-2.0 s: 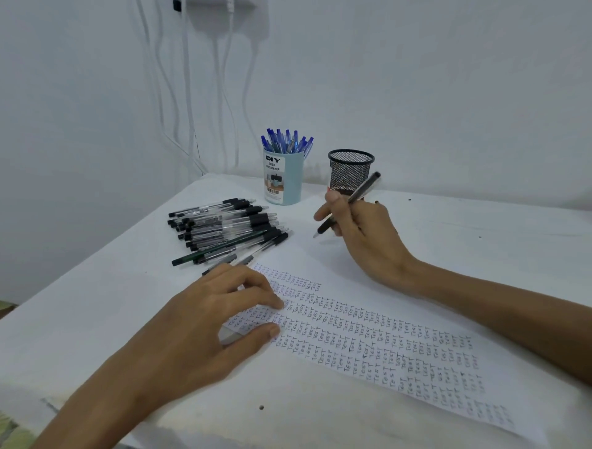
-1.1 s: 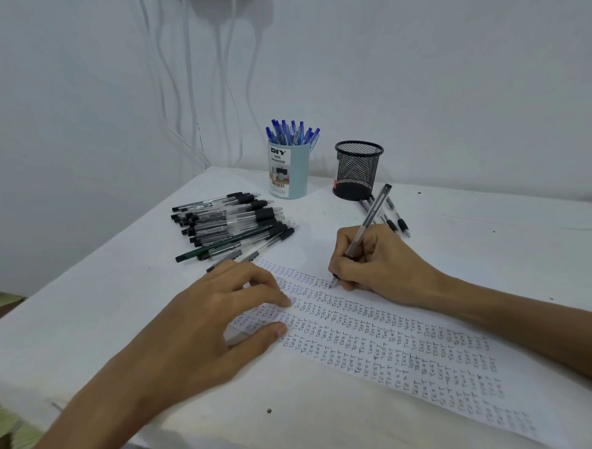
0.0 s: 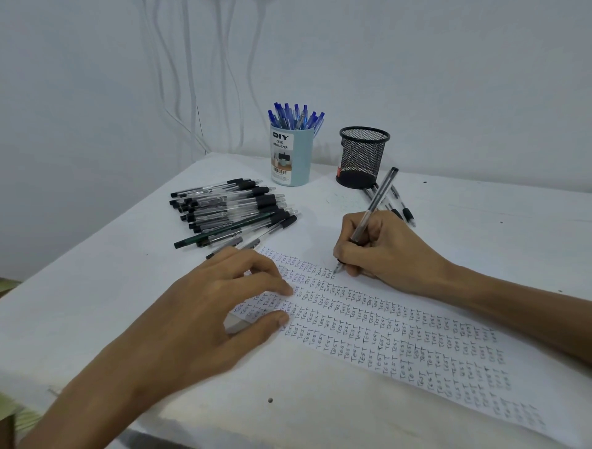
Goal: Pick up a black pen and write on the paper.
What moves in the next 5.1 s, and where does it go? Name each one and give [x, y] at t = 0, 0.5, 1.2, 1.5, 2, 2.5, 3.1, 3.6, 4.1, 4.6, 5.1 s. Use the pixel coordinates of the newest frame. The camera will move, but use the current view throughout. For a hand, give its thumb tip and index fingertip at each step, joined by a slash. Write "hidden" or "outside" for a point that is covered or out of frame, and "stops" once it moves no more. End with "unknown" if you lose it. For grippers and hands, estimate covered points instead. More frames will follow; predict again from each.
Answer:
clear pen with black grip: [367, 217] [369, 214] [367, 212] [366, 196] [376, 210] hidden hidden hidden hidden [367, 200] [367, 200]
clear pen with black grip: [245, 229] [245, 229] [245, 229] [245, 229] [245, 229] [245, 229] [251, 233] [309, 208] [370, 182] [375, 216] [374, 220]
right hand: [338, 252]/[347, 260] [339, 248]/[347, 256] [353, 191]/[347, 207] [360, 169]/[348, 199] [358, 192]/[368, 186] [299, 206]/[294, 197] [300, 210]/[299, 205] [333, 176]/[356, 207] [357, 165]/[337, 193] [341, 249]/[345, 258] [338, 260]/[345, 266]

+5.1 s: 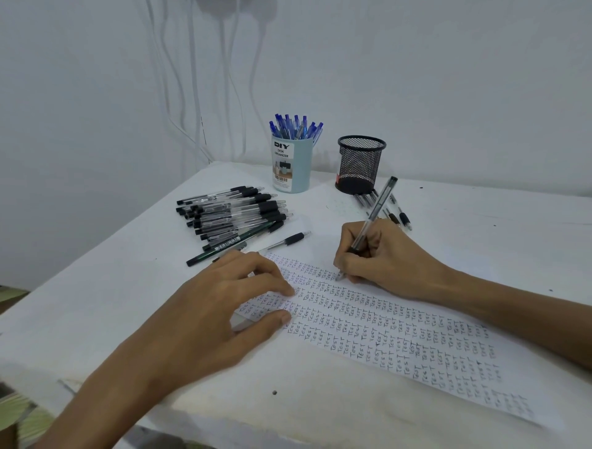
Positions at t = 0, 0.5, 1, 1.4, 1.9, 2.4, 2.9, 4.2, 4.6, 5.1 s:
clear pen with black grip: [369, 223] [368, 223] [367, 222] [367, 223] [368, 222] [370, 221] [380, 212] hidden [357, 206] [357, 206]
clear pen with black grip: [275, 245] [275, 245] [275, 245] [275, 245] [275, 245] [275, 245] [275, 245] [275, 245] [273, 250] [320, 226]
left hand: [289, 314]/[296, 294] [289, 313]/[296, 295] [289, 313]/[296, 294] [288, 311]/[295, 294] [288, 313]/[295, 294] [288, 312]/[295, 293] [289, 313]/[296, 294] [289, 313]/[278, 249] [288, 323]/[278, 240] [288, 314]/[294, 277]
right hand: [338, 263]/[344, 268] [337, 262]/[343, 268] [337, 261]/[346, 267] [337, 262]/[346, 267] [338, 259]/[347, 266] [341, 255]/[347, 264] [348, 228]/[354, 246] [335, 205]/[340, 191] [290, 235]/[283, 229] [306, 205]/[342, 219]

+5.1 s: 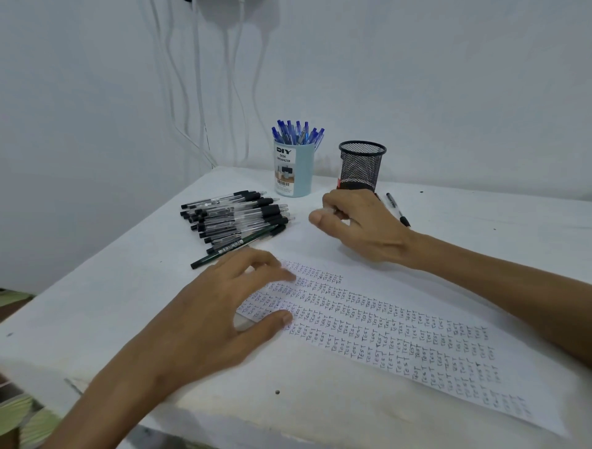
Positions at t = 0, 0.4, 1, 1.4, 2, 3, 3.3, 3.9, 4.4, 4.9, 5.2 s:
clear pen with black grip: [324, 228] [363, 208] [372, 228] [375, 231] [375, 229] [377, 225] [384, 217] [388, 205] [387, 213] [381, 210] [378, 209]
left hand: [291, 315]/[297, 279] [290, 314]/[296, 291] stops
right hand: [308, 209]/[344, 222] [349, 187]/[326, 226] [345, 254]/[352, 261] [344, 261]/[354, 267] [346, 260]/[357, 267] [349, 255]/[361, 262] [359, 222]/[362, 242] [372, 193]/[372, 202] [372, 185]/[394, 214] [300, 222]/[306, 216] [264, 233]/[258, 224]

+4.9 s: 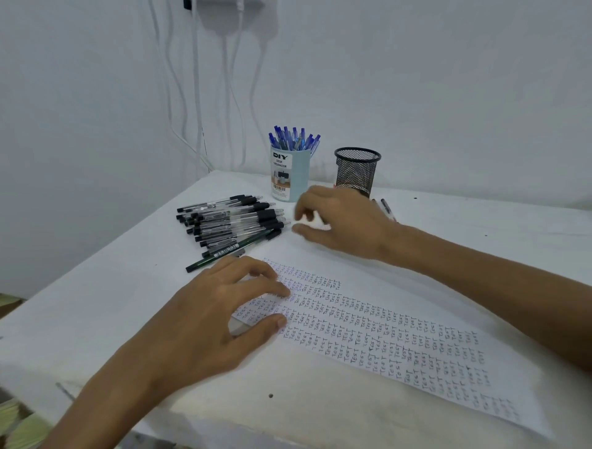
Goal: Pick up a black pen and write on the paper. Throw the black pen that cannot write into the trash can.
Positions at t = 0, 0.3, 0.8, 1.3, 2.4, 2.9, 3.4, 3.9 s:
dark green pen: [233, 250] [224, 252] [285, 226] [365, 218] [371, 236] [371, 234] [377, 234] outside
left hand: [286, 317]/[292, 295] [287, 317]/[291, 295] [285, 318]/[291, 296] [308, 304]/[294, 291] [337, 305]/[331, 269] [336, 306]/[331, 269] [336, 306]/[329, 272] [575, 434]/[537, 377]
right hand: [295, 226]/[301, 220] [260, 237]/[254, 228] [315, 213]/[303, 211] [338, 242]/[342, 246] [345, 267]/[352, 273] [347, 263]/[353, 270] [358, 215]/[364, 263] [584, 402]/outside

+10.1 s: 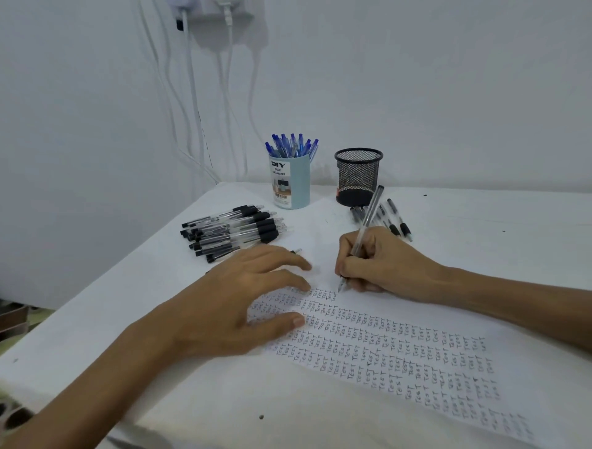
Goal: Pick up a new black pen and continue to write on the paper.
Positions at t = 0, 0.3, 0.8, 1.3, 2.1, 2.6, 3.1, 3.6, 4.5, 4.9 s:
clear pen with black grip: [362, 236] [361, 236] [368, 241] [366, 252] [368, 253] [368, 251] [368, 249] [368, 245] [371, 237] [371, 233]
left hand: [302, 314]/[309, 287] [296, 306]/[302, 280] [288, 326]/[299, 296] [285, 343]/[303, 308] [285, 341]/[303, 308] [285, 343]/[302, 308] [284, 343]/[303, 309] [284, 344]/[302, 308] [275, 322]/[277, 308] [275, 321]/[278, 308]
right hand: [338, 268]/[347, 276] [335, 266]/[341, 275] [339, 277]/[345, 283] [331, 283]/[336, 290] [336, 288]/[342, 294] [337, 286]/[345, 294] [335, 285]/[345, 294] [335, 279]/[349, 289] [372, 198]/[347, 244] [349, 203]/[340, 233]

